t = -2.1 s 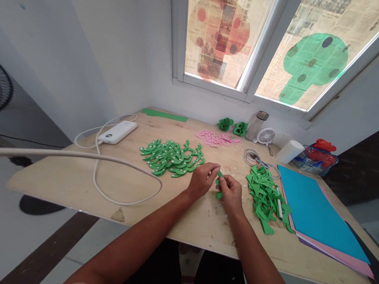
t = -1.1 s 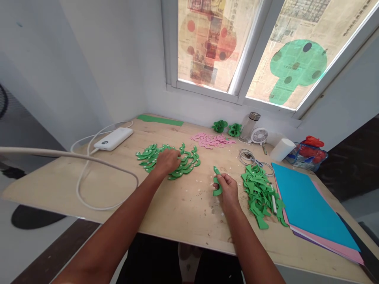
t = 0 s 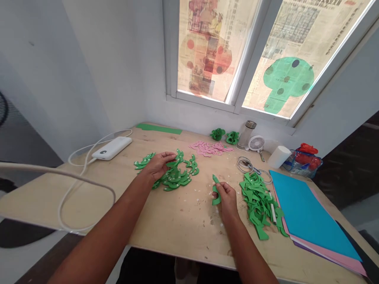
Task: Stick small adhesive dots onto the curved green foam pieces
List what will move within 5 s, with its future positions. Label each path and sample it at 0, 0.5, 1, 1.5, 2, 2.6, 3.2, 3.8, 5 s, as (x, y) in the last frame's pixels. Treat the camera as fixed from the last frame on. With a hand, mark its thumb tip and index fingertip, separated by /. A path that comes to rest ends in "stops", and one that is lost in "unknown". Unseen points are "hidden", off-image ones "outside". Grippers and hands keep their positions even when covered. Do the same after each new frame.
curved green foam piece: (216, 190) (216, 189) (217, 188) (215, 179) stops
curved green foam piece with white dots: (176, 159) (172, 151) (196, 162) (208, 176) (212, 178) stops
left hand: (179, 157)/(175, 156) (175, 154)/(173, 150) (198, 167)/(197, 162) (208, 175)/(207, 171) (211, 178)/(211, 175) (215, 179)/(214, 179) stops
right hand: (216, 183)/(215, 186) (216, 182)/(215, 187) (218, 181)/(216, 185) (216, 173)/(215, 178) stops

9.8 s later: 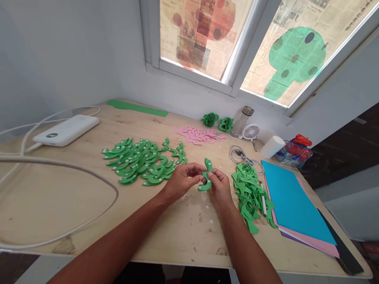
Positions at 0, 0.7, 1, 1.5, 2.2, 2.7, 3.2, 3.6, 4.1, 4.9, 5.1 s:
left hand: (206, 178)/(208, 173) (204, 177)/(209, 171) (203, 177)/(208, 174) (202, 177)/(207, 175) (205, 174)/(202, 174) (203, 172)/(200, 175) (202, 173)/(203, 175) (204, 176)/(204, 179) (203, 175)/(203, 178) (203, 173)/(205, 167) (202, 174)/(204, 168)
right hand: (207, 174)/(205, 174) (208, 173)/(206, 175) (208, 174)/(206, 175) (206, 174)/(205, 177) (205, 174)/(203, 176) (205, 175)/(202, 177) (206, 173)/(203, 172) (207, 173)/(206, 175) (207, 173)/(206, 174) (207, 173)/(205, 171) (212, 172)/(212, 169)

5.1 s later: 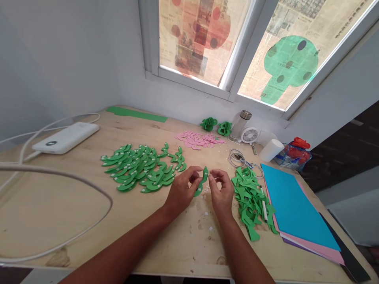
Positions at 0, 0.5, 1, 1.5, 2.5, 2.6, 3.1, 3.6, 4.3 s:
left hand: (201, 179)/(203, 173) (202, 180)/(206, 175) (203, 181)/(207, 175) (204, 182)/(207, 177) (204, 182)/(208, 176) (205, 182)/(208, 176) (205, 183)/(208, 179) (205, 183)/(209, 175) (205, 183)/(210, 175)

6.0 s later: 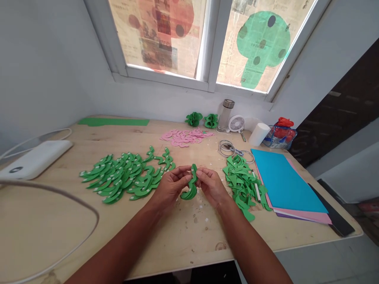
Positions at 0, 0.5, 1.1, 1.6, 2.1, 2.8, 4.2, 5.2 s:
curved green foam piece: (192, 183) (192, 185) (189, 180) (192, 180) (190, 174) (195, 171) (199, 170) (199, 169)
curved green foam piece with white dots: (192, 183) (192, 185) (189, 180) (192, 180) (190, 174) (195, 171) (199, 170) (199, 169)
left hand: (194, 177)/(194, 168) (193, 179)/(194, 170) (191, 175)/(192, 167) (192, 177)/(194, 174) (190, 174)/(189, 176) (193, 177)/(192, 176) (193, 182)/(197, 170) (189, 178)/(190, 174)
right hand: (197, 173)/(194, 177) (196, 176)/(194, 175) (195, 173)/(193, 174) (195, 174)/(195, 175) (192, 176)/(192, 179) (195, 173)/(196, 176) (200, 169)/(201, 170) (200, 169)/(201, 168)

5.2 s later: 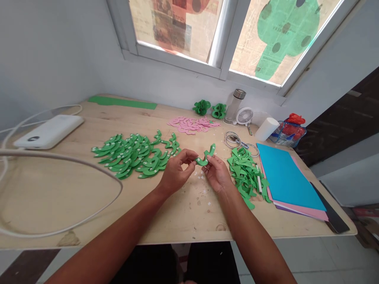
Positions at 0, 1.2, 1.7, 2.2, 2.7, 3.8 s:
curved green foam piece: (206, 156) (206, 152) (203, 153) (200, 151) (200, 156) (202, 155)
curved green foam piece with white dots: (206, 156) (206, 151) (203, 153) (200, 151) (200, 156) (202, 155)
left hand: (196, 163)/(197, 159) (196, 162)/(199, 157) (194, 159)/(191, 155) (192, 155)/(187, 152) (195, 157)/(191, 155) (196, 159)/(195, 156)
right hand: (207, 156)/(207, 156) (200, 159)/(198, 163) (199, 163)/(200, 165) (203, 159)/(200, 164) (197, 162)/(198, 156) (199, 162)/(198, 158)

